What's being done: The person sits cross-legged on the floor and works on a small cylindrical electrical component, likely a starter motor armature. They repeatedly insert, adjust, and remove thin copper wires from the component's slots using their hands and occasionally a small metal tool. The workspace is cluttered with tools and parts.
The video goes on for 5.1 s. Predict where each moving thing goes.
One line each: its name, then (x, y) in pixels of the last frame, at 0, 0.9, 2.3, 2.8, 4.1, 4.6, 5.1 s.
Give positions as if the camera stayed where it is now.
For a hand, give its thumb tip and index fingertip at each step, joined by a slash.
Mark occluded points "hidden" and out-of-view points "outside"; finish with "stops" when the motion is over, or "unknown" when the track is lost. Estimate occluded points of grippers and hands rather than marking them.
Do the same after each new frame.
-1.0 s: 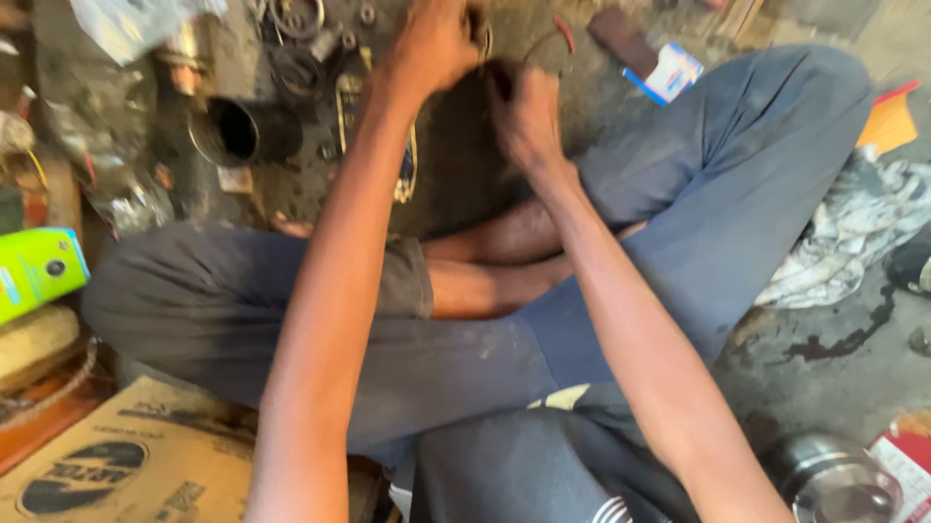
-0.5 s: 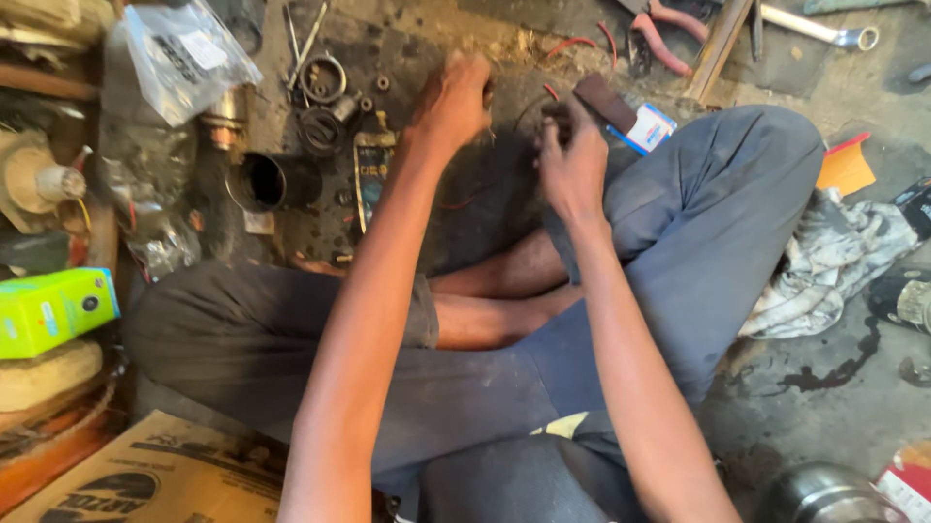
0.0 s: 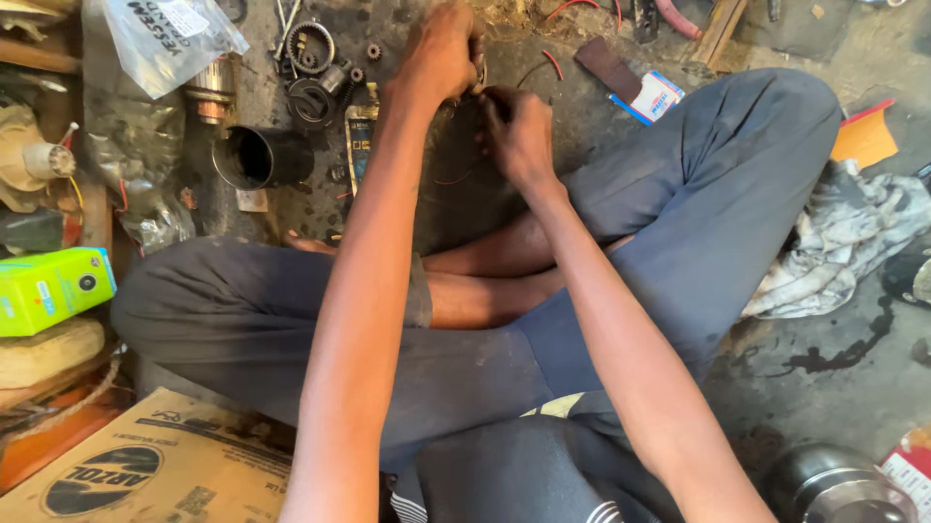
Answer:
left hand: (481, 62)/(481, 43) (485, 49)/(484, 33) (487, 41)/(488, 20) (483, 53)/(487, 35) (481, 36)/(477, 30) (483, 47)/(486, 39) (479, 40)/(486, 11)
right hand: (474, 73)/(465, 73) (483, 73)/(478, 74) (494, 84)/(496, 64) (481, 39)/(462, 63) (501, 79)/(497, 61) (476, 62)/(471, 73) (508, 82)/(512, 57)

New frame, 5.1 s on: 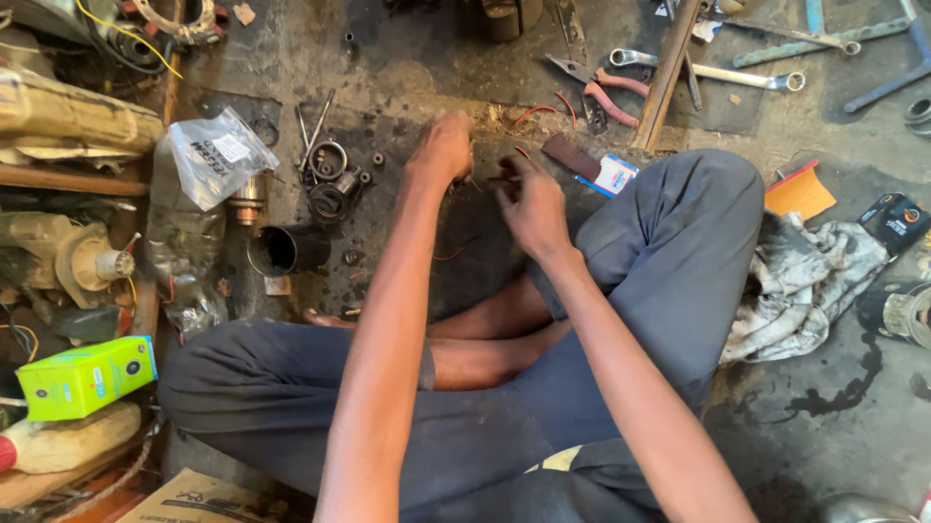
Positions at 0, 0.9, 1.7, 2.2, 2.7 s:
round motor brush holder with copper leads: (455, 157) (453, 174) (453, 174) (455, 177) (464, 178)
left hand: (465, 145)/(469, 123) (254, 296)/(119, 263) (462, 211)/(457, 171) (481, 216)/(467, 184) (488, 215)/(477, 185)
right hand: (489, 177)/(491, 157) (509, 200)/(506, 180) (502, 201)/(503, 177) (496, 208)/(493, 195) (490, 210)/(492, 194)

